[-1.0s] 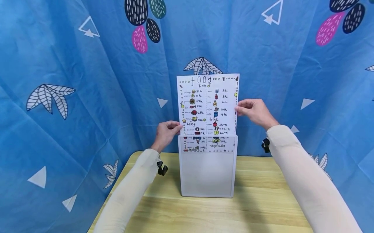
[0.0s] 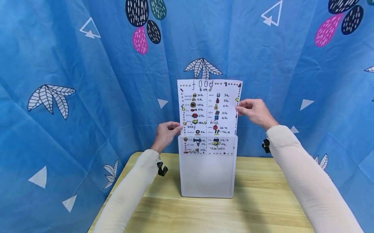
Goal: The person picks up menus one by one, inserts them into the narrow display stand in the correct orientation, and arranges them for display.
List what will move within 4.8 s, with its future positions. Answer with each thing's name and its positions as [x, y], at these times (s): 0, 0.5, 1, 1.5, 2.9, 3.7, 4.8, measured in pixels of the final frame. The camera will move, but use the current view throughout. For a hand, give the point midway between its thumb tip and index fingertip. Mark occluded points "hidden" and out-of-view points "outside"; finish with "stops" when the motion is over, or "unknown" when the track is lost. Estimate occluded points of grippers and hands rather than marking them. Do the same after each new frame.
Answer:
hand-drawn paper food menu: [209, 120] [208, 121] [208, 123] [208, 125] [208, 127] [207, 131] [208, 133]

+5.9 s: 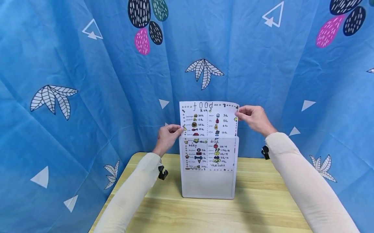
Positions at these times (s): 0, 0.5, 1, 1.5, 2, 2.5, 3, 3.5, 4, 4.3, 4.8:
hand-drawn paper food menu: [209, 138] [209, 141] [209, 141] [209, 142] [209, 142] [209, 144] [209, 146] [209, 147] [209, 149] stops
left hand: [181, 129] [181, 129] [181, 128] [178, 108] [178, 107] [178, 109] [178, 112] [178, 114] [179, 116] [179, 117] [179, 119]
right hand: [234, 114] [234, 117] [234, 116] [237, 105] [237, 106] [237, 108] [235, 111] [235, 113] [235, 115] [235, 116] [234, 118]

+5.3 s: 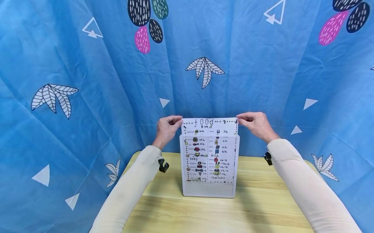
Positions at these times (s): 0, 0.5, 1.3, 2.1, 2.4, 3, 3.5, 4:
hand-drawn paper food menu: [210, 152] [209, 154] [209, 156] [209, 160] [210, 161] [209, 163] [209, 165] [209, 166]
left hand: [180, 119] [180, 121] [182, 124] [182, 128] [183, 129] [183, 131] [183, 133] [183, 135]
right hand: [235, 119] [235, 121] [235, 124] [235, 129] [235, 130] [234, 132] [234, 134] [235, 135]

